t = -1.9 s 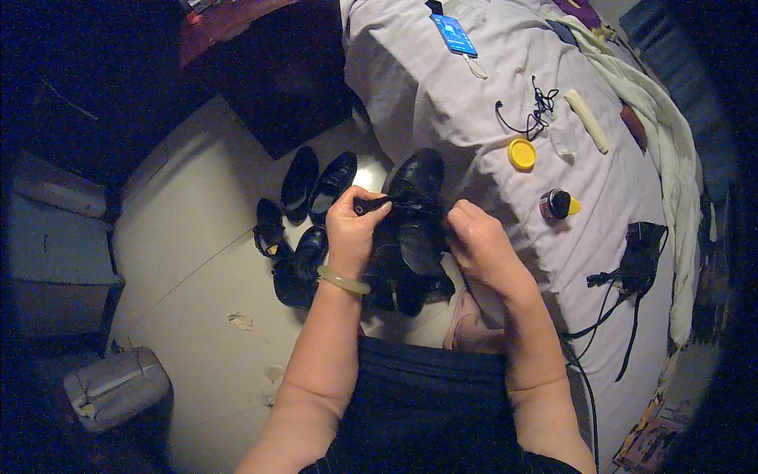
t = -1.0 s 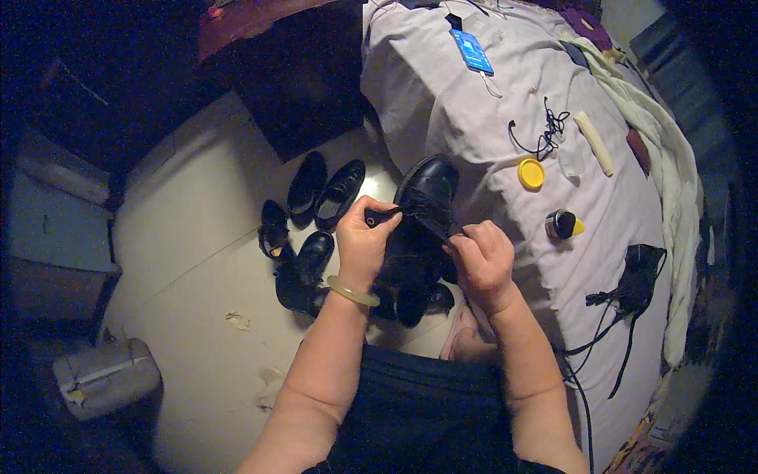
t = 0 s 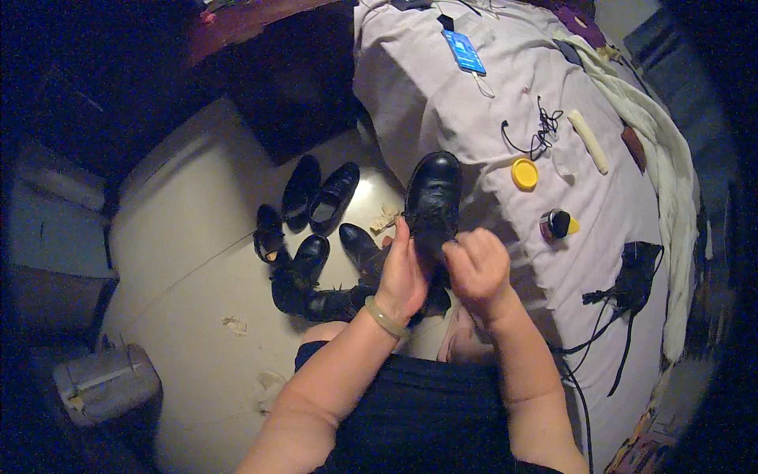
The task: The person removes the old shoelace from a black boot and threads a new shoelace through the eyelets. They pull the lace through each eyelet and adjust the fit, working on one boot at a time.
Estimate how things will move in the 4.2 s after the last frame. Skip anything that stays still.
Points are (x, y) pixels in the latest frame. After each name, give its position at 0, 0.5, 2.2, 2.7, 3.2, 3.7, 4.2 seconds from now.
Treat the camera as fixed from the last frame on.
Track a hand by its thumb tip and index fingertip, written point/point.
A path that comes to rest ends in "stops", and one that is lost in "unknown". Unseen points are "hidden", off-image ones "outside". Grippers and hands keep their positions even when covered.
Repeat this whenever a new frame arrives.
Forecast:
black leather lace-up boot: (431, 213) (420, 196) (427, 206) stops
black shoelace: (432, 219) (416, 213) (468, 220) (478, 221) (477, 221) (478, 220) (482, 248)
left hand: (395, 218)/(440, 218) (383, 229)/(418, 216) (414, 256)/(431, 218) (421, 258)/(435, 228) (420, 254)/(432, 224) (427, 251)/(436, 225) (436, 255)/(442, 234)
right hand: (447, 258)/(449, 249) (411, 313)/(416, 300) (538, 223)/(537, 210) (540, 221)/(536, 227) (572, 230)/(556, 246) (577, 232)/(563, 234) (540, 227)/(532, 221)

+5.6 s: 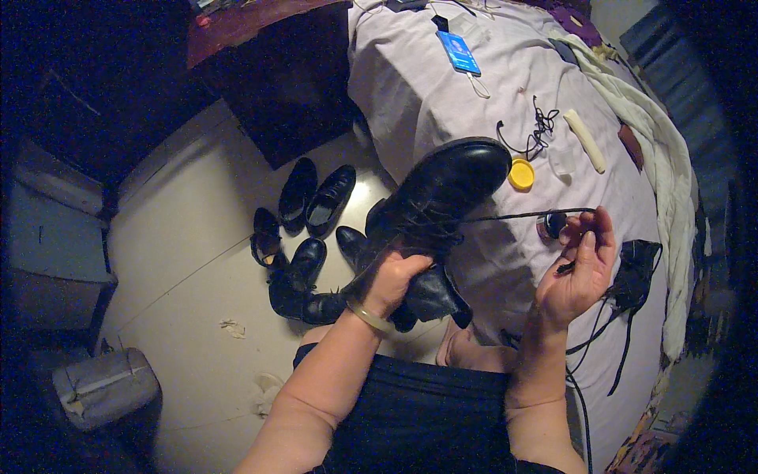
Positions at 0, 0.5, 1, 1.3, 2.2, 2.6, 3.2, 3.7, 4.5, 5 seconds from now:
black leather lace-up boot: (426, 218) (426, 218) (423, 220) (421, 225) (422, 215) (406, 207) (413, 208) (419, 211) (424, 218) (429, 228)
black shoelace: (497, 217) (475, 225) (438, 234) (431, 234) (427, 262) (401, 284) (408, 215) (409, 218) (421, 213) (418, 218)
left hand: (428, 259)/(437, 241) (429, 259)/(438, 239) (440, 263)/(444, 239) (449, 260)/(446, 232) (420, 250)/(435, 242) (407, 247)/(418, 226) (409, 250)/(419, 232) (404, 257)/(425, 227) (405, 237)/(421, 220) (417, 247)/(422, 224)
right hand: (591, 232)/(599, 208) (530, 224)/(532, 202) (457, 257)/(453, 236) (442, 256)/(439, 230) (449, 307)/(459, 296) (467, 375)/(463, 362) (442, 274)/(455, 257) (476, 260)/(480, 247) (473, 243)/(477, 236) (471, 244)/(475, 235)

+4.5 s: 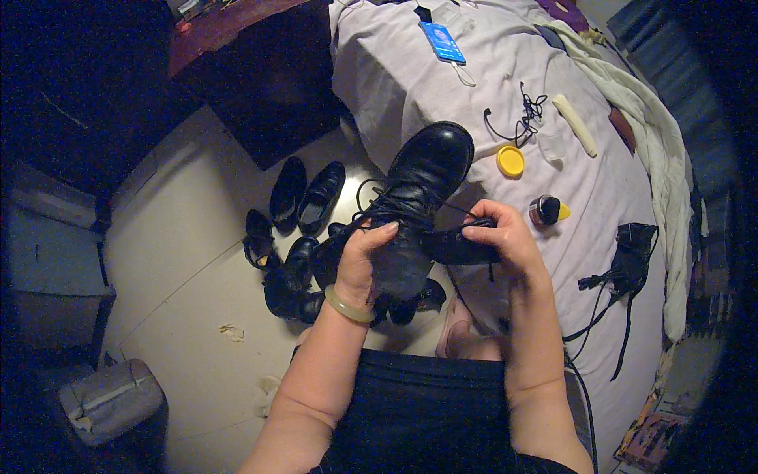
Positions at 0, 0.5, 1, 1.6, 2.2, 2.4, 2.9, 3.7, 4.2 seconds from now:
black leather lace-up boot: (412, 211) (418, 221) (423, 219) (405, 214) (396, 207) (397, 207) (377, 205) stops
black shoelace: (409, 206) (406, 211) (417, 211) (425, 208) (395, 219) (392, 219) (402, 217) stops
left hand: (394, 232)/(409, 213) (407, 241)/(410, 217) (435, 252)/(429, 220) (410, 232)/(405, 216) (409, 233)/(407, 214) (406, 231)/(406, 212) (381, 221)/(384, 212) (385, 222)/(389, 219) (386, 223)/(392, 222)
right hand: (464, 234)/(467, 227) (462, 235)/(465, 226) (469, 227)/(470, 221) (496, 222)/(497, 221) (430, 236)/(436, 232) (421, 239)/(426, 235) (475, 217)/(470, 212) (480, 205)/(472, 205) (489, 200)/(469, 195)

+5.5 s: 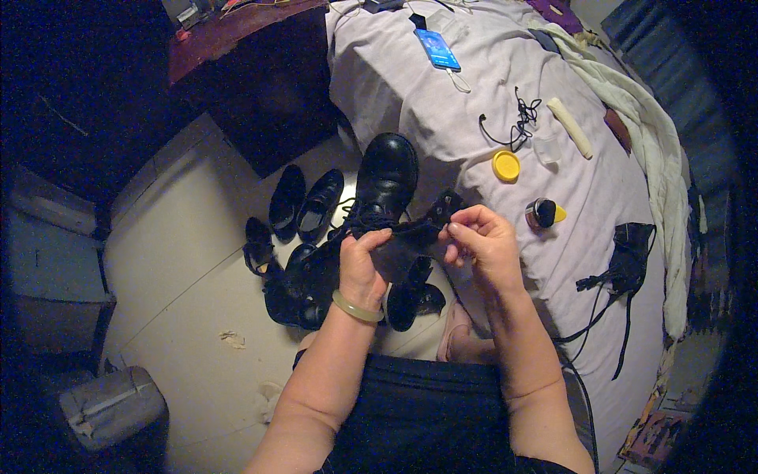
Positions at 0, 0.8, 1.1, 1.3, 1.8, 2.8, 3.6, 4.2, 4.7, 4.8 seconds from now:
black leather lace-up boot: (381, 211) (379, 208) (379, 208) (377, 208) (376, 208) (376, 210) (417, 213) (426, 244) (414, 265) (413, 268)
black shoelace: (397, 225) (390, 224) (391, 225) (391, 224) (391, 226) (392, 224) (411, 225) (436, 237) (432, 244) (430, 247)
left hand: (385, 231)/(390, 219) (382, 233)/(385, 226) (386, 235)/(387, 222) (388, 236)/(387, 220) (394, 240)/(383, 211) (399, 247)/(389, 219) (428, 250)/(430, 239) (428, 252)/(418, 230) (425, 255)/(424, 240) (424, 252)/(423, 240)
right hand: (451, 225)/(449, 219) (426, 241)/(430, 240) (427, 240)/(431, 241) (427, 238)/(432, 240) (428, 238)/(432, 240) (431, 234)/(432, 222) (471, 231)/(469, 222) (467, 235)/(463, 233) (448, 254)/(444, 247) (445, 256)/(440, 250)

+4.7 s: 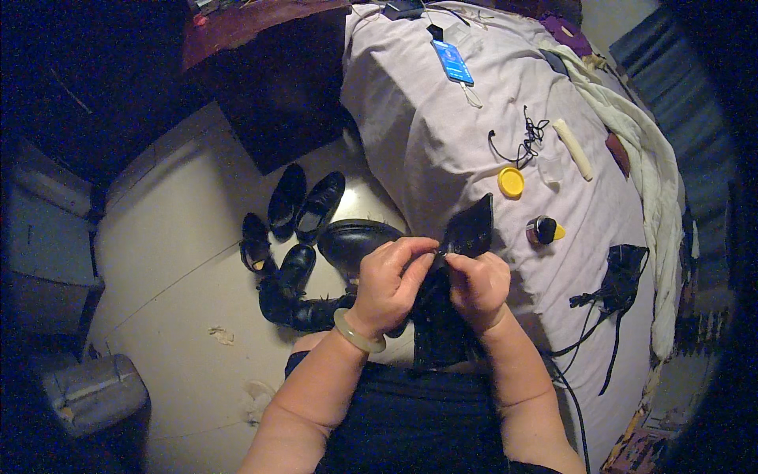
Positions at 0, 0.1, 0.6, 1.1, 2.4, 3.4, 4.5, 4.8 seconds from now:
black leather lace-up boot: (420, 273) (419, 275) (415, 290) (420, 289) (432, 262) (440, 268) (385, 237) (402, 239)
black shoelace: (439, 252) (438, 255) (429, 265) (430, 260) (356, 223) (409, 252) (376, 220) (398, 229)
left hand: (433, 263)/(433, 248) (431, 259)/(431, 248) (426, 265)/(422, 259) (423, 261)/(423, 259) (245, 212)/(246, 207) (394, 226)/(397, 234) (375, 210)/(425, 218) (371, 217)/(434, 219)
right hand: (453, 263)/(452, 256) (450, 265)/(448, 259) (440, 275)/(439, 269) (441, 274)/(440, 268) (474, 242)/(477, 244) (469, 243)/(470, 240) (486, 229)/(487, 216) (463, 237)/(464, 224)

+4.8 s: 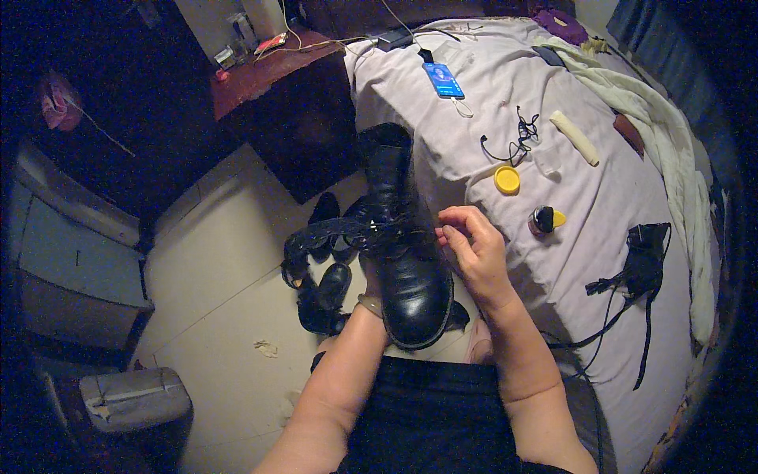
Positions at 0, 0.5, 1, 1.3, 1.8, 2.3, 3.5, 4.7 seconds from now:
black leather lace-up boot: (400, 239) (411, 231) (414, 220) (419, 218) (418, 227) (414, 230) (417, 233) (421, 248)
black shoelace: (397, 231) (405, 234) (410, 238) (427, 228) (477, 215) (501, 221) (456, 268) (468, 272)
left hand: (372, 224)/(428, 220) (380, 235)/(416, 230) (393, 232)/(418, 227) (388, 226)/(411, 220) (385, 219)/(417, 213) (384, 220)/(424, 216) (383, 218)/(426, 210) (381, 220)/(373, 194)
right hand: (445, 229)/(445, 219) (427, 249)/(425, 235) (413, 259)/(403, 243) (424, 244)/(423, 238) (505, 214)/(505, 205) (530, 233)/(543, 222) (430, 234)/(446, 218) (445, 229)/(458, 245)

